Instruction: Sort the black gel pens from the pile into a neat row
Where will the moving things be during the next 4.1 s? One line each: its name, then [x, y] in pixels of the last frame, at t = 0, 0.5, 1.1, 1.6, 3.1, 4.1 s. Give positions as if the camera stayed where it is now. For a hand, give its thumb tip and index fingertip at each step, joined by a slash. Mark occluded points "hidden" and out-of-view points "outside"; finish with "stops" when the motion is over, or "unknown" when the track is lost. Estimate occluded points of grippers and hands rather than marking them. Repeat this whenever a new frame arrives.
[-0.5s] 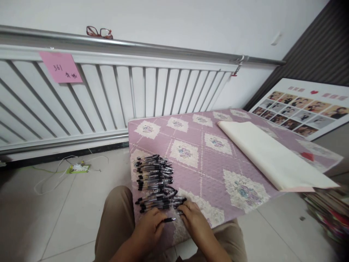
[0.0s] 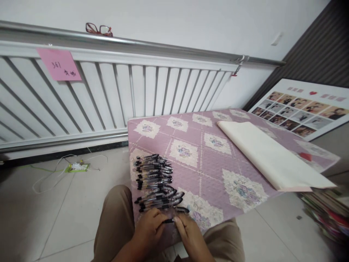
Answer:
black gel pen: [165, 222] [165, 221] [165, 221] [165, 221] [160, 218] [164, 212]
left hand: [161, 224]/[169, 222] [162, 222]/[166, 222] [162, 222]/[166, 222] [162, 223]/[166, 222] [158, 220]/[164, 218] [157, 215]/[162, 214]
right hand: [175, 215]/[172, 225] [173, 218]/[174, 227] [173, 221]/[173, 220] [173, 223]/[171, 219] [178, 215]/[177, 215] [183, 213]/[176, 207]

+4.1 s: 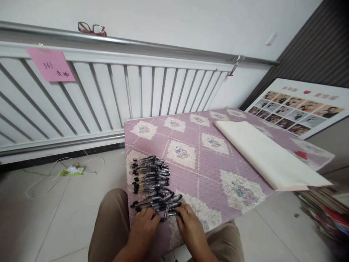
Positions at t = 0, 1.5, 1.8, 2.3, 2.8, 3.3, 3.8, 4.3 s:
clear and black pen cap: [173, 213] hidden hidden hidden hidden [173, 188] stops
pile of black gel pens: [153, 184] [153, 182] [153, 178] [153, 174] stops
left hand: [153, 220]/[159, 218] [151, 208]/[151, 189] [150, 200]/[150, 184] [149, 190]/[151, 177] [150, 189]/[152, 177] [152, 188]/[153, 177] [150, 188]/[152, 178] [149, 188]/[152, 178]
right hand: [181, 216]/[173, 210] [166, 210]/[162, 184] [163, 201]/[160, 178] [161, 191]/[161, 172] [174, 174]/[177, 165] [182, 175]/[180, 174] [186, 185]/[183, 183] [187, 185]/[183, 184]

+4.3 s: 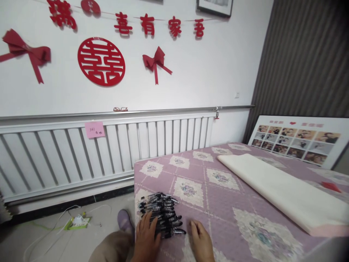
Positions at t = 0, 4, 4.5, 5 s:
left hand: [154, 232]/[157, 218] [158, 221]/[158, 216] [154, 207]/[155, 211] [175, 218]/[174, 230]

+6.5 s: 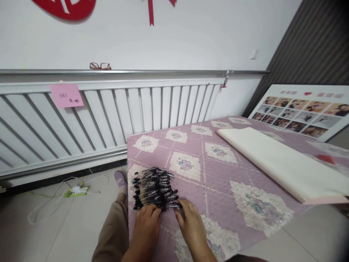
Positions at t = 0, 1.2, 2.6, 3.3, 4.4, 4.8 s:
black gel pen: [162, 207] [160, 217] [159, 215] [160, 217] [162, 220] [162, 220]
clear and black pen cap: [175, 205] [182, 208] hidden [176, 210] stops
left hand: [156, 216]/[162, 211] [158, 219]/[160, 219] [156, 218]/[160, 215] [156, 217]/[162, 215] [159, 220]/[164, 218] [159, 220]/[164, 218]
right hand: [180, 210]/[177, 200] [185, 209]/[183, 206] [171, 205]/[168, 204] [175, 216]/[175, 216] [172, 222]/[170, 222] [172, 222]/[170, 222]

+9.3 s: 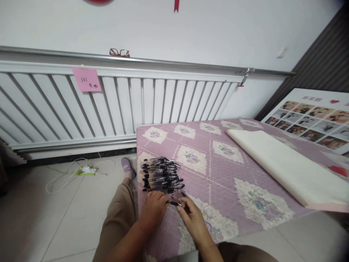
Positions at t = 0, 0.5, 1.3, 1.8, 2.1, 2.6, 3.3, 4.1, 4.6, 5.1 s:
clear and black pen cap: [185, 195] [185, 195] [185, 195] [185, 195] [185, 195] [188, 196] [195, 199] [188, 201] [183, 202] [186, 204]
right hand: [179, 205]/[178, 204] [179, 205]/[178, 205] [180, 203]/[179, 209] [182, 202]/[181, 203] [182, 202]/[180, 204] [189, 198]/[188, 195] [196, 200]/[191, 197] [188, 203]/[183, 202] [184, 204]/[179, 203] [186, 206]/[181, 202]

